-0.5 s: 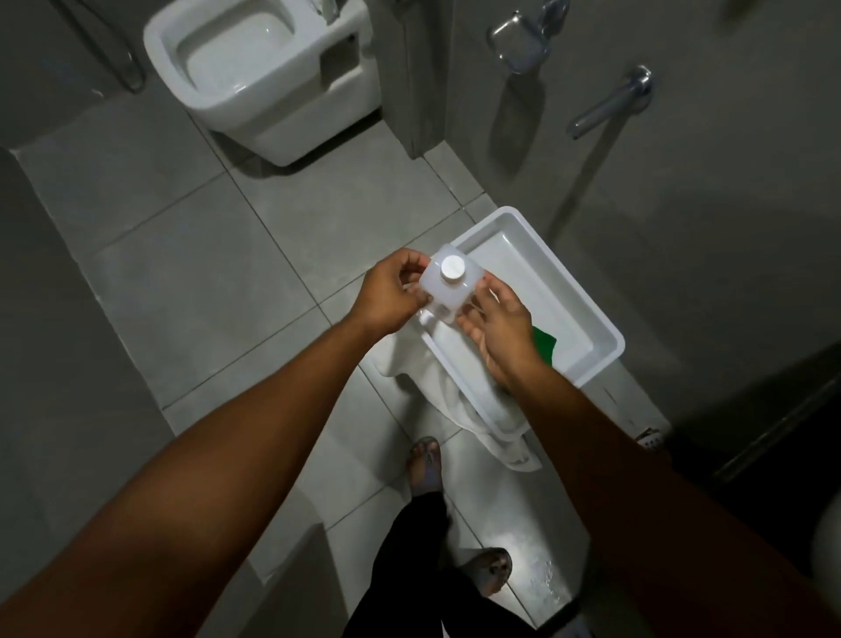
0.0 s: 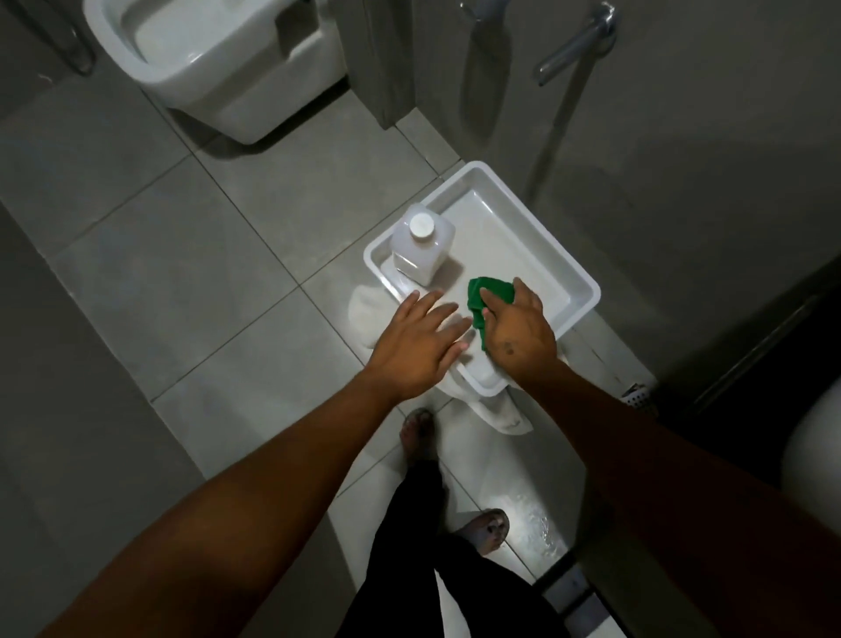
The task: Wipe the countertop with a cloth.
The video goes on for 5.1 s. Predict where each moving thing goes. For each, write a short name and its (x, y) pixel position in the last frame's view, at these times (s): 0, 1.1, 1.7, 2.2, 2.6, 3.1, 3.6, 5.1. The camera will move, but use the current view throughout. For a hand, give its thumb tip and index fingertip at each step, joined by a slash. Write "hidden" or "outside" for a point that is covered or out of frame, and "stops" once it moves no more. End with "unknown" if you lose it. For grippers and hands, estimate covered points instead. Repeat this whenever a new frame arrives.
green cloth: (489, 300) outside outside outside outside outside (775, 559) outside
left hand: (462, 343)/(464, 322) outside outside outside outside outside outside outside
right hand: (488, 308)/(487, 289) outside outside outside outside outside (726, 548)/(746, 520) outside

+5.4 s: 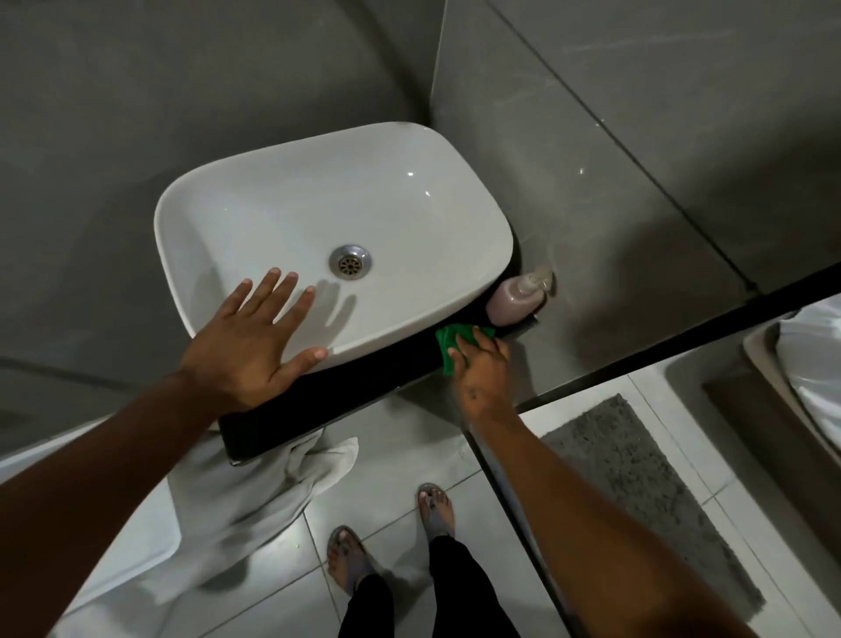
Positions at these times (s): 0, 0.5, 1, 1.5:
green cloth: (461, 345) (304, 409) (248, 431) (110, 481)
left hand: (318, 347)/(306, 288) (265, 356)/(260, 294) (252, 356)/(250, 293) (62, 568)/(13, 553)
right hand: (457, 351)/(460, 343) (299, 432)/(297, 409) (250, 456)/(242, 427) (130, 495)/(103, 478)

